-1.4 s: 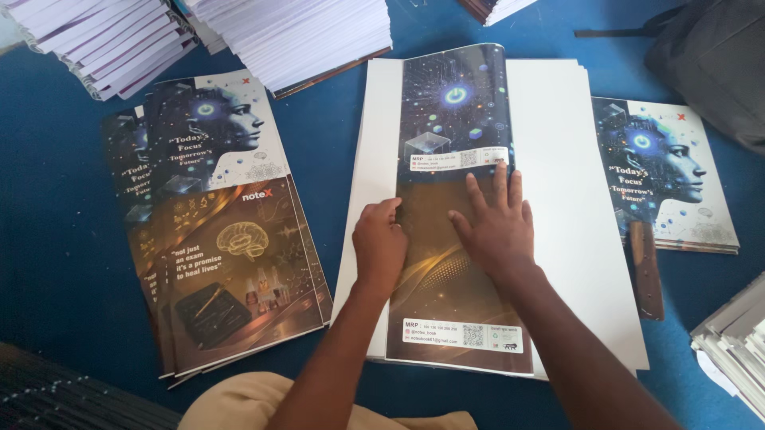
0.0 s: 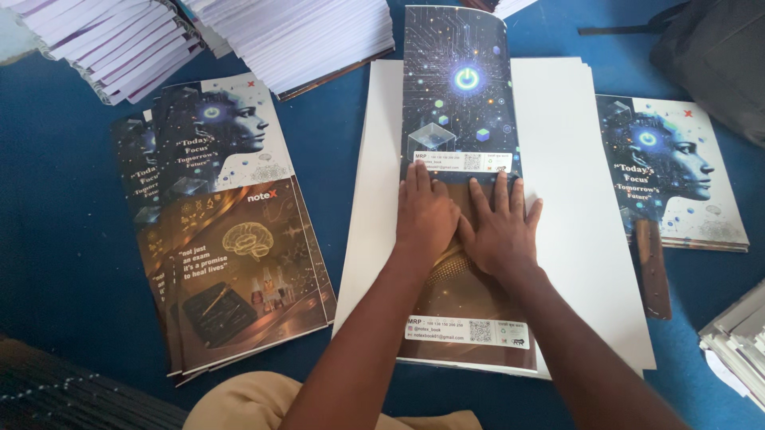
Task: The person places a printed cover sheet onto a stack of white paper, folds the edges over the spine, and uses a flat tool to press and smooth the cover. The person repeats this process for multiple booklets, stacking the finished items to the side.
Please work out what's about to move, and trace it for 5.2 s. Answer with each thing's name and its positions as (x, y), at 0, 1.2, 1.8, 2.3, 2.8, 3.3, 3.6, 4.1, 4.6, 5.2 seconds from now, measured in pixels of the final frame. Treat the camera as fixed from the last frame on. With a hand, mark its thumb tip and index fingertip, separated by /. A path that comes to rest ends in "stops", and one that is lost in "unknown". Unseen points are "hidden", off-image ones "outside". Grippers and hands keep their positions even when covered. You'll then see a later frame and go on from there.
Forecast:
flat brown wooden tool: (651, 269) (651, 269) (651, 269) (647, 268) (645, 268) (651, 253) (618, 205) (522, 230) (524, 209) (524, 176)
left hand: (451, 202)/(434, 181) (449, 201)/(433, 186) (464, 206)/(447, 172) stops
right hand: (456, 215)/(475, 178) (454, 215)/(504, 170) (515, 209)/(531, 174) (596, 231)/(600, 220) (639, 267)/(659, 261) (644, 261)/(654, 253) (615, 221)/(617, 202) (514, 240)/(510, 210) (518, 222)/(517, 195) (518, 187)/(517, 161)

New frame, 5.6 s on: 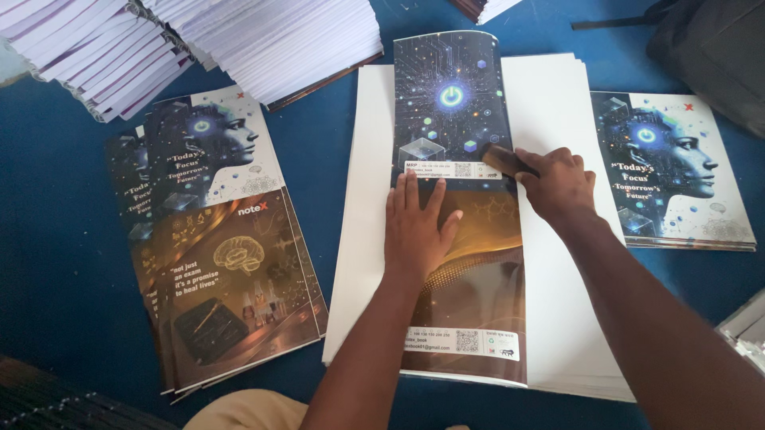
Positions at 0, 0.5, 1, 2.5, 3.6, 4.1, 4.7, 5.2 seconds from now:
flat brown wooden tool: (518, 167) (516, 150) (516, 138) (512, 103) (502, 84) (501, 89) (502, 106) (504, 121)
right hand: (519, 177)/(519, 151) (516, 160)/(517, 137) (514, 149)/(518, 127) (509, 114)/(517, 94) (499, 93)/(509, 78) (501, 100)/(508, 82) (502, 116)/(508, 98) (502, 130)/(507, 109)

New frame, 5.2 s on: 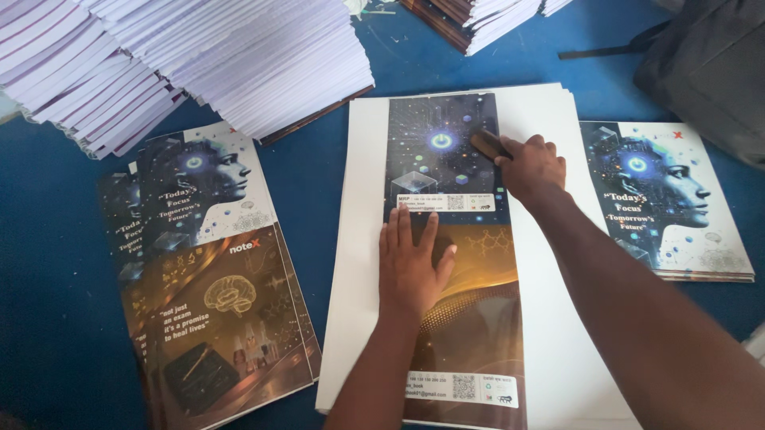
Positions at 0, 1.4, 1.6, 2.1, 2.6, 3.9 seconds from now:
flat brown wooden tool: (501, 153) (507, 195) (509, 201) (509, 216) (511, 236) (516, 283)
right hand: (498, 159)/(502, 138) (507, 206)/(508, 180) (508, 213)/(509, 186) (510, 228)/(511, 200) (515, 248)/(512, 219) (524, 293)/(514, 266)

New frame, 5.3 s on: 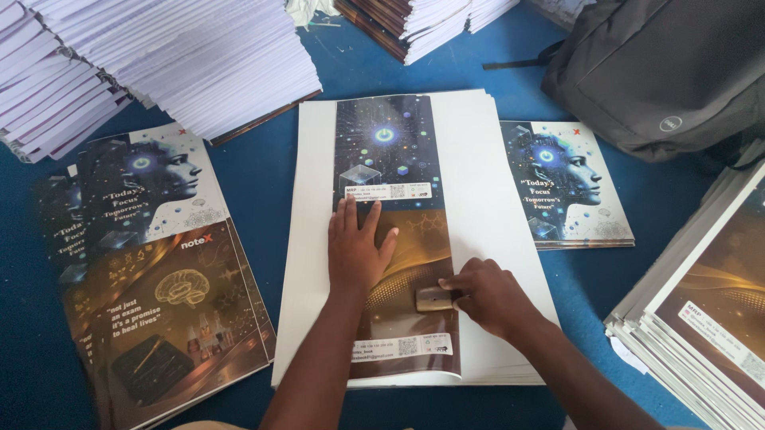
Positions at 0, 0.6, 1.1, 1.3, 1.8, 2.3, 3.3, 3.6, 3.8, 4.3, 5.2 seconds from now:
flat brown wooden tool: (447, 299) (449, 313) (450, 331) (451, 338) (454, 349) (458, 358) (474, 282) (521, 253) (541, 250) (550, 245) (548, 246)
right hand: (457, 302)/(443, 285) (461, 314)/(440, 300) (458, 326)/(440, 315) (461, 333)/(442, 327) (466, 339)/(442, 339) (469, 343)/(450, 348) (480, 291)/(472, 278) (523, 250)/(520, 234) (545, 246)/(543, 230) (555, 244)/(566, 226) (472, 239)/(484, 224)

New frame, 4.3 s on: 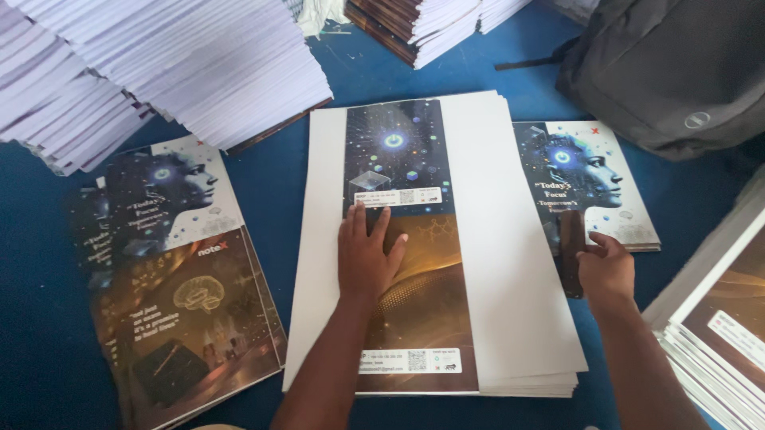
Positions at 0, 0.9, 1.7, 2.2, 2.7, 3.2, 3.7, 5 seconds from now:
folded blue and brown printed cover sheet: (402, 228) (404, 229) (403, 227) (401, 230) (394, 227) (382, 260) (267, 316) (171, 264)
left hand: (404, 238)/(385, 208) (404, 239)/(384, 209) (407, 236)/(387, 211) (464, 264)/(417, 213) (421, 212)/(410, 191) (342, 255)/(314, 210) (220, 330)/(196, 276) (109, 260)/(104, 229)
right hand: (579, 252)/(591, 233) (487, 247)/(502, 231) (462, 247)/(457, 245) (485, 223)/(458, 245) (480, 227)/(459, 250) (477, 230)/(457, 250) (472, 233)/(456, 252) (468, 236)/(456, 252)

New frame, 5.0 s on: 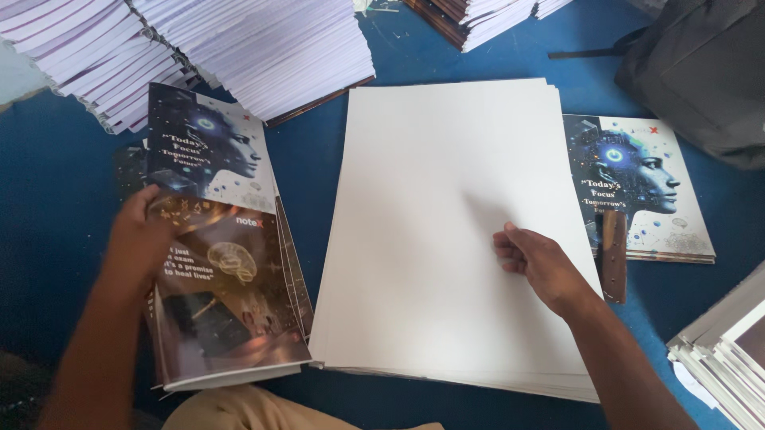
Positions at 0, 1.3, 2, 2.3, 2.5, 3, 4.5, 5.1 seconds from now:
large white sheet: (454, 220) (454, 220) (454, 220) (454, 220) (454, 220) (457, 215) (470, 219) (484, 219)
left hand: (163, 218)/(159, 189) (135, 218)/(128, 196) (270, 221)/(266, 201) (292, 228)/(289, 209) (317, 233)/(313, 214) (363, 252)/(344, 225) (375, 257)/(330, 232) (385, 257)/(359, 223)
right hand: (512, 225)/(496, 242) (513, 226)/(496, 242) (515, 227)/(498, 242) (517, 226)/(501, 241) (515, 226)/(499, 241) (508, 242)/(509, 239) (589, 236)/(602, 225) (619, 247)/(638, 228)

